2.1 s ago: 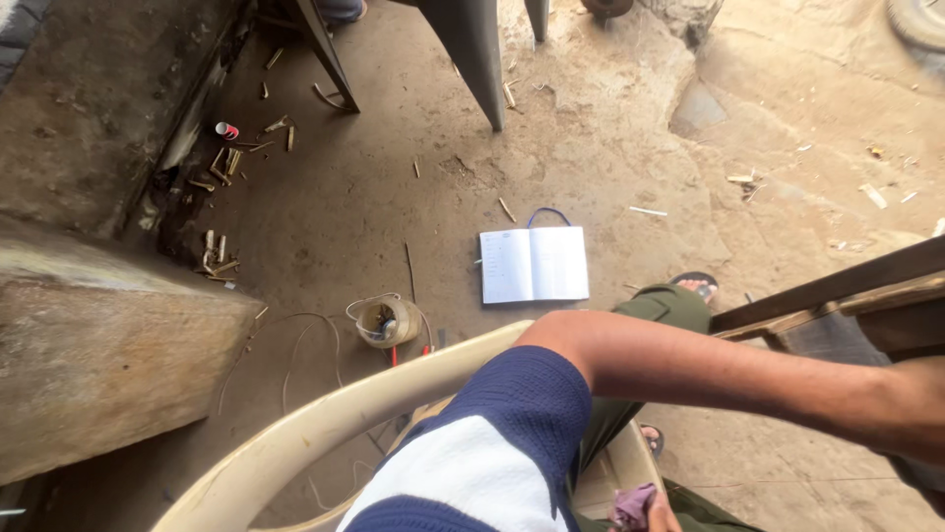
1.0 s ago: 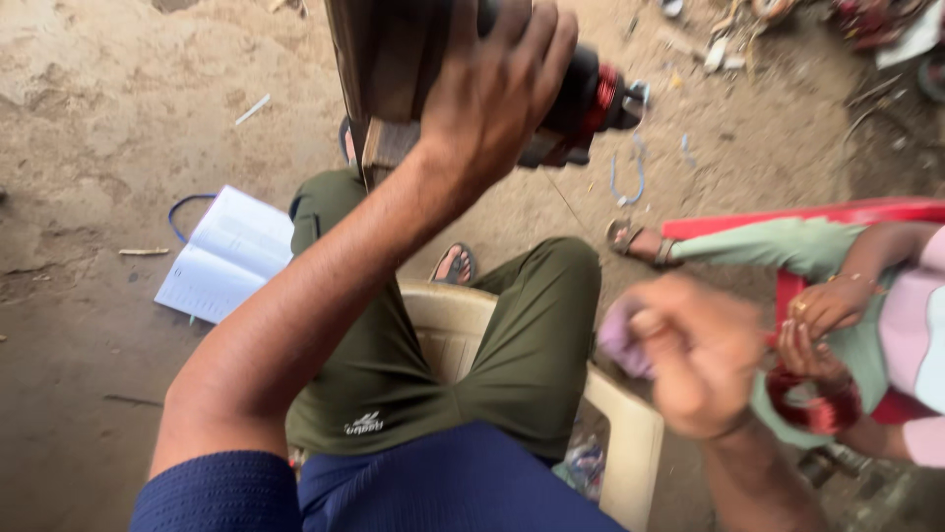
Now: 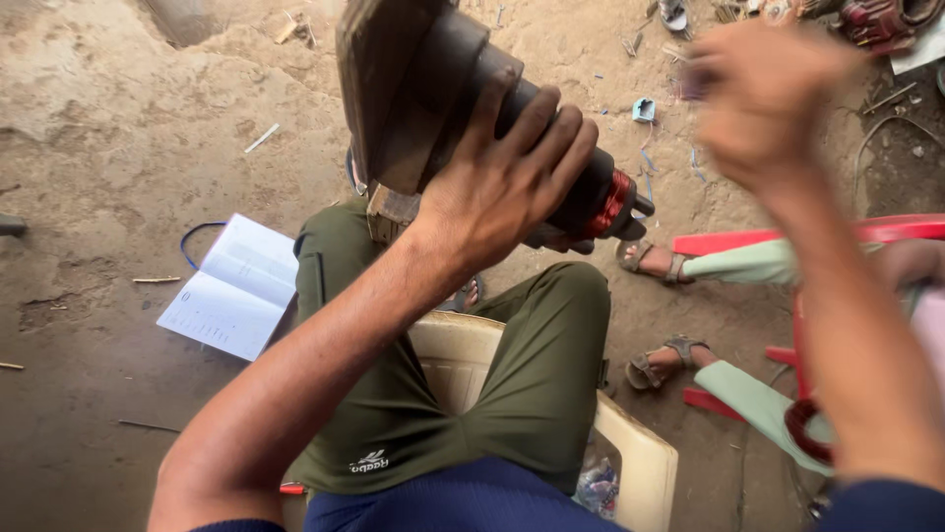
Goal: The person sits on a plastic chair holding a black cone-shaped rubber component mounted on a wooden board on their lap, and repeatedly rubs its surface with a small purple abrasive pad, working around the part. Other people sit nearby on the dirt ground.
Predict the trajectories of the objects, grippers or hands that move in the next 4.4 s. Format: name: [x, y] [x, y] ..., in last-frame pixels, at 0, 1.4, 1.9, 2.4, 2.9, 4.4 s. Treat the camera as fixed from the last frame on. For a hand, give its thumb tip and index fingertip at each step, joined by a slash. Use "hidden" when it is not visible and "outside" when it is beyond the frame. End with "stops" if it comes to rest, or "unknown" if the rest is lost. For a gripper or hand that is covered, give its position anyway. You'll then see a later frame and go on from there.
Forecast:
small purple pad: [691, 78] [537, 323] [537, 329] [538, 317] [521, 274] [699, 200]
left hand: [556, 181]/[587, 114] [553, 160]/[575, 82] [563, 145]/[592, 77] [571, 153]/[610, 89] [578, 183]/[591, 86] [568, 165]/[588, 99]
right hand: [693, 89]/[674, 101] [570, 296]/[555, 298] [577, 309]/[560, 311] [568, 296]/[554, 298] [541, 253]/[529, 249] [709, 200]/[692, 201]

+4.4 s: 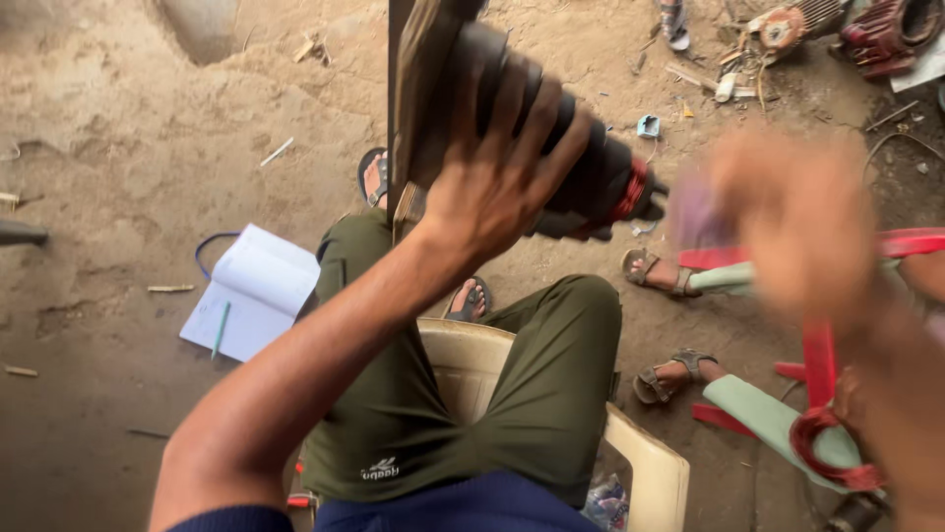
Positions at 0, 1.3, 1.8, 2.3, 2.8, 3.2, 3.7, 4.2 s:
small purple pad: [697, 211] [647, 77] [674, 57] [617, 49] [538, 325] [580, 215] [642, 52] [685, 49]
left hand: [564, 175]/[582, 109] [543, 166]/[577, 107] [529, 158]/[606, 120] [527, 158]/[588, 117] [543, 160]/[576, 129] [540, 164]/[570, 135] [535, 167]/[566, 109] [535, 161]/[552, 92]
right hand: [707, 210]/[690, 212] [674, 61]/[650, 68] [684, 27]/[661, 57] [638, 31]/[620, 46] [573, 308]/[550, 306] [576, 130]/[559, 138] [635, 67]/[619, 77] [692, 92]/[673, 97]

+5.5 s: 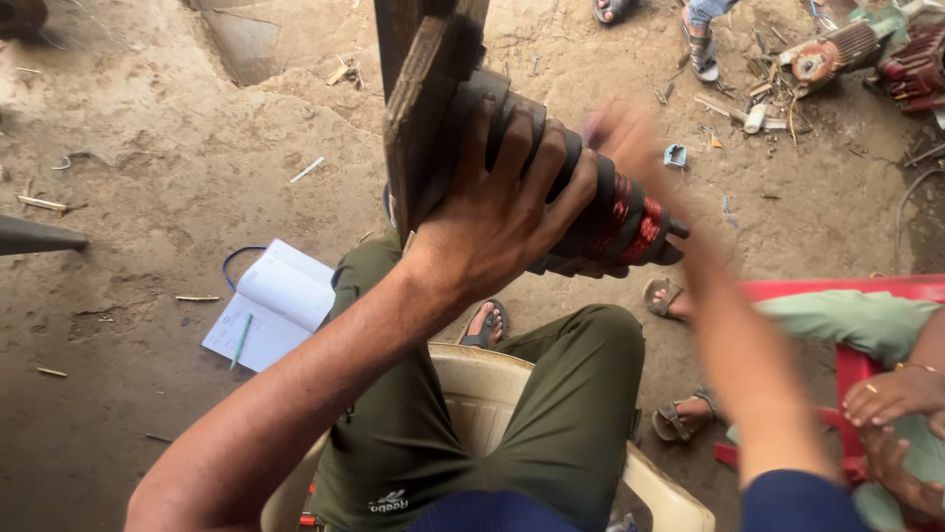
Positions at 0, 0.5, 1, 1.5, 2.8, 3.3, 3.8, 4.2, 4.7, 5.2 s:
small purple pad: [596, 130] [723, 30] [728, 104] [767, 258] [716, 75] [756, 236] [633, 379] [545, 275] [599, 188] [664, 82]
right hand: [597, 143]/[572, 141] [732, 82]/[702, 78] [734, 133]/[700, 136] [733, 219]/[696, 225] [737, 85]/[698, 96] [747, 242]/[729, 254] [651, 363]/[644, 359] [549, 267]/[539, 263] [581, 189]/[567, 180] [656, 132]/[645, 126]

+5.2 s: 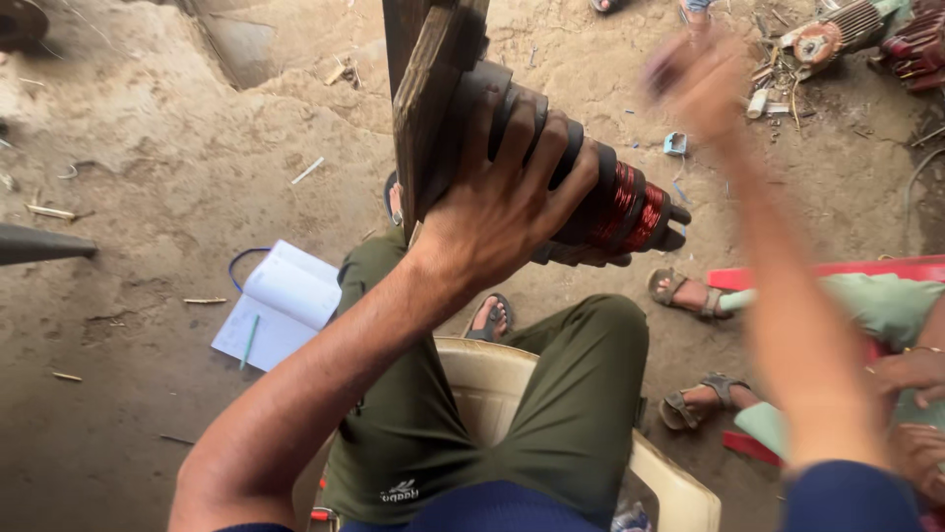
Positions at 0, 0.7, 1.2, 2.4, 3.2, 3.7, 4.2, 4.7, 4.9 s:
small purple pad: [664, 71] [530, 272] hidden [514, 310] [716, 225] [606, 350] [541, 391] [515, 361] [693, 200]
left hand: [556, 192]/[578, 135] [555, 183]/[576, 120] [548, 191]/[575, 130] [546, 176]/[567, 116] [550, 183]/[579, 121] [554, 189]/[584, 129] [568, 192]/[590, 133] [568, 187]/[590, 128] [567, 194]/[596, 136]
right hand: [658, 122]/[647, 116] [532, 265]/[525, 272] [579, 191]/[555, 195] [530, 302]/[526, 309] [695, 237]/[686, 234] [637, 325]/[618, 327] [567, 374]/[547, 371] [535, 350]/[517, 349] [684, 193]/[681, 209]

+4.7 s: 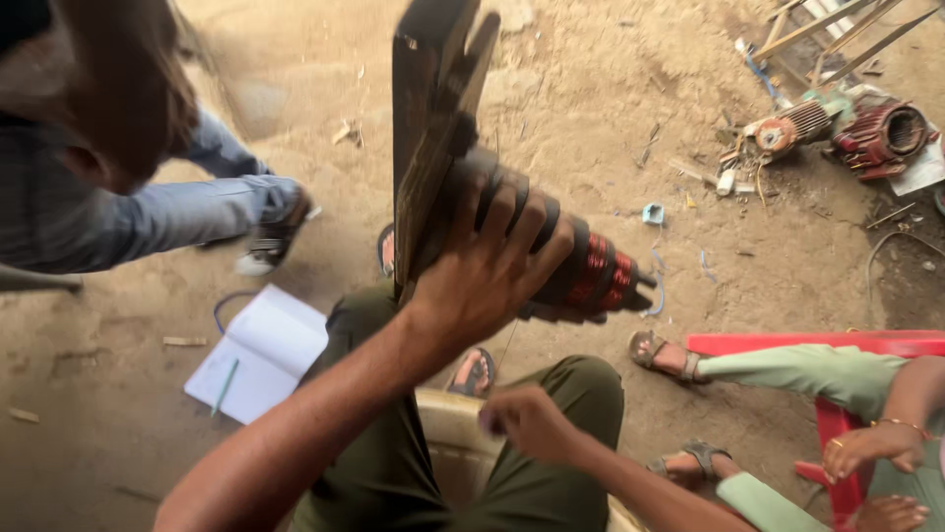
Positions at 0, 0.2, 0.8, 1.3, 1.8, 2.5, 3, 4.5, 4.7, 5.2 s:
small purple pad: [492, 421] [650, 280] [651, 244] [586, 400] [517, 425] [564, 424] [495, 424] [606, 205] [501, 402] [517, 344]
left hand: [542, 264]/[560, 217] [541, 269]/[566, 224] [542, 264]/[556, 218] [537, 265]/[551, 218] [534, 263]/[554, 218] [545, 270]/[565, 216] [526, 251]/[545, 199] [536, 279]/[564, 231] [532, 272]/[559, 225] [530, 285]/[561, 237]
right hand: [511, 410]/[494, 408] [642, 274]/[639, 287] [677, 248]/[661, 259] [616, 409]/[596, 390] [538, 407]/[539, 413] [587, 437]/[573, 420] [524, 405]/[510, 406] [597, 217]/[590, 233] [517, 385]/[513, 389] [521, 340]/[515, 329]

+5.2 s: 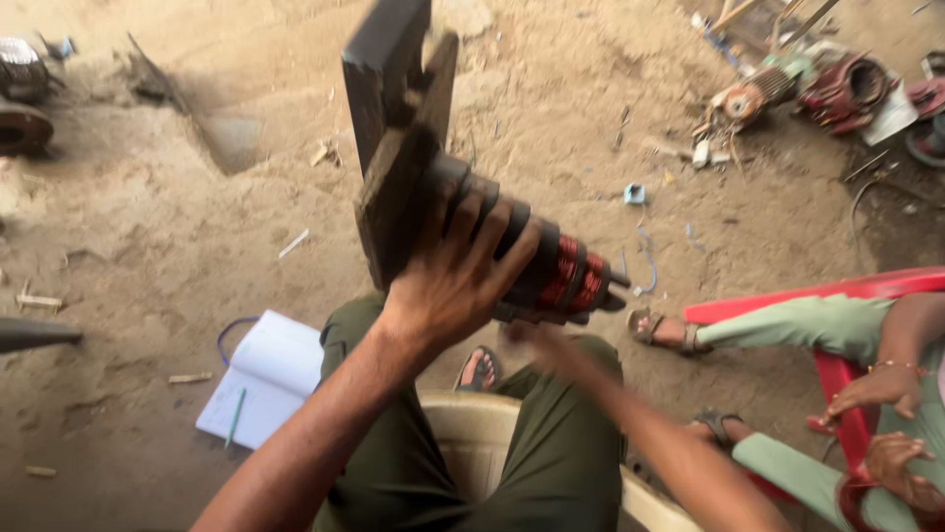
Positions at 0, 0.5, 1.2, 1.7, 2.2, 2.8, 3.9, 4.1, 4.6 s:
small purple pad: [512, 334] [573, 198] [602, 171] [623, 151] [693, 146] [654, 162] [550, 387] [636, 115] [609, 282]
left hand: [511, 270]/[533, 219] [512, 272]/[541, 224] [518, 261]/[541, 214] [518, 252]/[541, 206] [515, 254]/[538, 208] [524, 259]/[542, 208] [522, 245]/[526, 190] [515, 249]/[535, 200] [514, 256]/[529, 203]
right hand: [516, 329]/[509, 320] [568, 219]/[539, 215] [552, 239]/[535, 249] [610, 188]/[612, 182] [682, 193]/[668, 192] [659, 166]/[637, 180] [581, 393]/[564, 385] [655, 139]/[630, 155] [660, 278]/[619, 302]

